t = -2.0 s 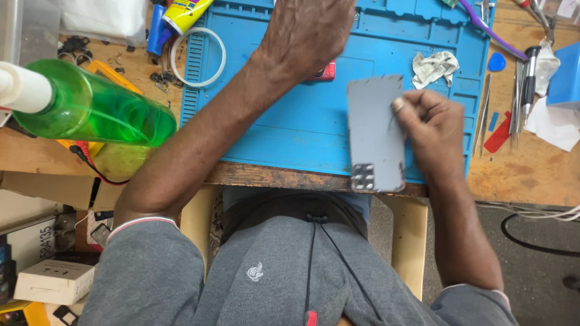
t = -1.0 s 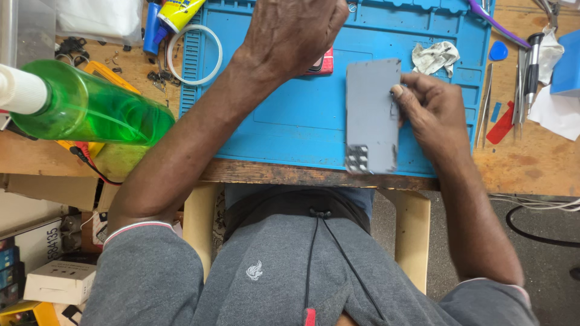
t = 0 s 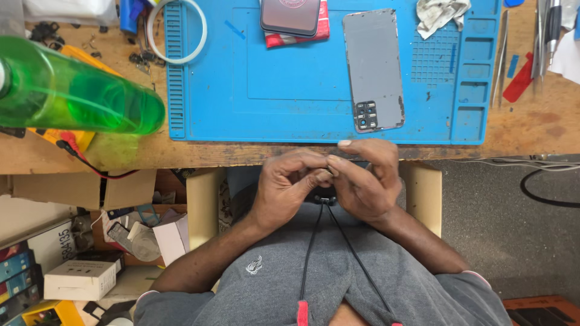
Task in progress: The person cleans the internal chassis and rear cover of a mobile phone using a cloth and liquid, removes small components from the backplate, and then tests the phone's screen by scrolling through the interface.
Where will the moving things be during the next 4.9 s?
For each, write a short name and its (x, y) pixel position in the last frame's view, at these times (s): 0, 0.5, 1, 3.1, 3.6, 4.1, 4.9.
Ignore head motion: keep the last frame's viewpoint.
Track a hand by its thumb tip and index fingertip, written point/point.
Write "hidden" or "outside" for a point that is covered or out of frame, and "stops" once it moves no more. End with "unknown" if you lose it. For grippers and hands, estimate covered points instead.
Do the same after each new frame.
left hand: (327, 173)/(332, 165) (299, 176)/(298, 175) (217, 177)/(209, 179) unknown
right hand: (328, 162)/(333, 157) (297, 182)/(293, 181) (460, 74)/(459, 61) (176, 11)/(171, 8) (142, 2)/outside (26, 10)/(39, 4) outside

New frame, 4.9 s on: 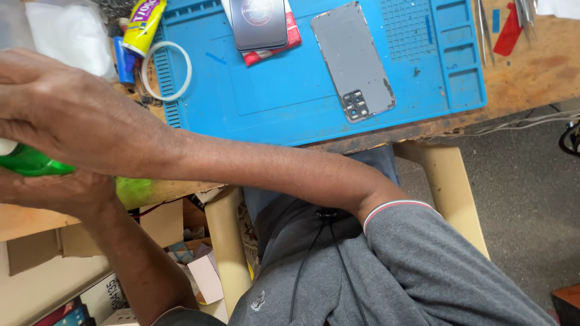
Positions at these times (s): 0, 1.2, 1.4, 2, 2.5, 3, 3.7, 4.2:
grey phone back cover: (353, 62) (345, 77) (344, 77) (345, 76) (342, 75) (341, 83) (339, 74) (341, 71)
crumpled white cleaning cloth: hidden (375, 118) (368, 99) (350, 86) (351, 88) (361, 84) (324, 76) (326, 89)
left hand: (99, 125)/(26, 123) (361, 130)/(362, 71) (359, 133)/(358, 73) (363, 135)/(334, 61) (362, 137)/(329, 58) (358, 140)/(322, 65) (335, 143)/(331, 130) (338, 143)/(331, 134)
right hand: outside (387, 116)/(388, 113) (384, 98)/(386, 98) (371, 89)/(367, 87) (367, 90)/(365, 89) (369, 77)/(368, 79) (344, 70)/(340, 67) (348, 86)/(344, 82)

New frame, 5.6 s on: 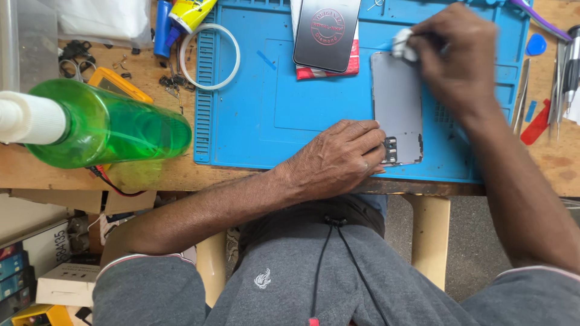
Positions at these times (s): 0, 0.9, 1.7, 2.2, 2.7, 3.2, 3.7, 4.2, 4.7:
grey phone back cover: (398, 108) (409, 132) (396, 124) (396, 126) (395, 125) (392, 126) (388, 120) stops
crumpled white cleaning cloth: (404, 45) (469, 101) (421, 109) (425, 119) (423, 115) (416, 96) (415, 94) (418, 110) (429, 130)
left hand: (382, 175)/(379, 152) (389, 185)/(409, 120) (368, 155)/(393, 114) (363, 146)/(395, 114) (366, 144)/(395, 111) (362, 145)/(393, 115) (361, 144)/(390, 113) (367, 149)/(393, 110) (367, 146)/(392, 110)
right hand: (411, 42)/(413, 42) (473, 98)/(476, 85) (434, 108)/(437, 106) (440, 109)/(439, 104) (442, 101)/(445, 103) (438, 95)/(442, 96) (441, 102)/(441, 104) (442, 109)/(441, 108) (446, 129)/(447, 127)

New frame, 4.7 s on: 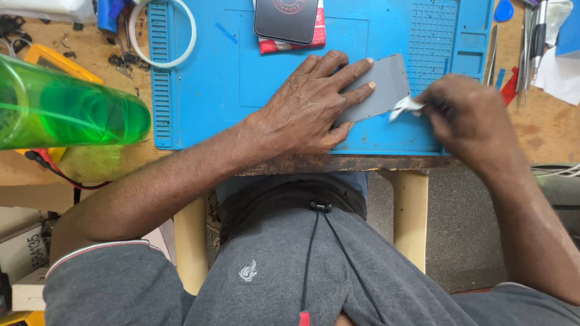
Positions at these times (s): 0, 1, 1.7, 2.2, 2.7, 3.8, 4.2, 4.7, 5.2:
grey phone back cover: (364, 96) (364, 98) (357, 97) (352, 87) (343, 92) (389, 94) (389, 103) (387, 102) (387, 98)
crumpled white cleaning cloth: (406, 107) (404, 103) (455, 84) (331, 126) (368, 110) (405, 138) (363, 52) (367, 63) (380, 37)
left hand: (344, 126)/(367, 86) (348, 122)/(368, 83) (345, 120)/(363, 73) (306, 134)/(307, 108) (302, 136)/(302, 110) (350, 158)/(366, 101) (358, 175)/(371, 113) stops
right hand: (423, 104)/(423, 103) (418, 103)/(421, 101) (468, 72)/(459, 68) (359, 121)/(336, 102) (374, 113)/(358, 94) (416, 128)/(412, 118) (373, 48)/(370, 46) (379, 54)/(375, 53) (390, 26)/(387, 24)

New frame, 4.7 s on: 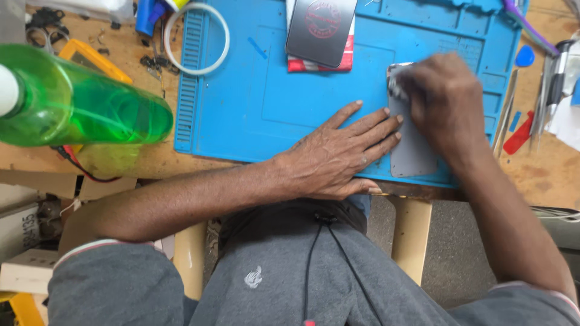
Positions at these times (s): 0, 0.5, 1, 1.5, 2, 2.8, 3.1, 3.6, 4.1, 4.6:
grey phone back cover: (411, 122) (411, 119) (413, 116) (410, 120) (409, 123) (435, 108) (443, 97) (433, 104) (430, 103) (426, 100)
crumpled white cleaning cloth: (396, 83) (406, 63) (414, 98) (408, 67) (468, 124) (556, 90) stops
left hand: (378, 192)/(395, 135) (378, 191)/(396, 134) (379, 189)/(394, 131) (377, 188)/(394, 134) (396, 122)/(412, 61) (454, 52)/(438, 50) (467, 33)/(452, 39) (454, 2)/(436, 15) (439, 2)/(430, 7) (427, 9)/(434, 5)
right hand: (407, 75)/(404, 74) (422, 50)/(419, 49) (423, 97)/(416, 94) (414, 86)/(408, 79) (472, 105)/(467, 96) (454, 71)/(459, 72) (476, 48)/(474, 46) (467, 48)/(462, 45) (466, 50)/(460, 46) (463, 51)/(459, 44)

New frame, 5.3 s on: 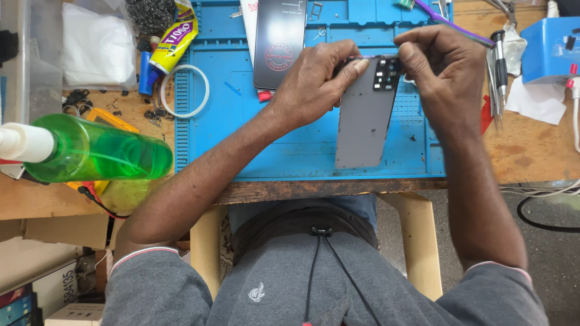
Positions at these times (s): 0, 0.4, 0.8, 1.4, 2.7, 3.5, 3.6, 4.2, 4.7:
grey phone back cover: (366, 113) (353, 131) (350, 132) (378, 99) (373, 117) stops
smartphone with red stamp on screen: (280, 36) (280, 36) (280, 36) (280, 36) (309, 11) (332, 30) (331, 38) (328, 37) (332, 33)
left hand: (364, 63)/(359, 74) (370, 79)/(364, 84) (355, 63)/(347, 93) (322, 88)/(307, 50) outside (290, 22)/(346, 14) (288, 24)/(349, 15) (290, 22)/(347, 25) (288, 19)/(347, 17)
right hand: (397, 45)/(395, 48) (382, 74)/(386, 68) (404, 85)/(396, 76) (394, 78)/(400, 54) (326, 58)/(344, 1) (374, 64)/(388, 3) (398, 51)/outside (371, 91)/(375, 52) (415, 27)/outside

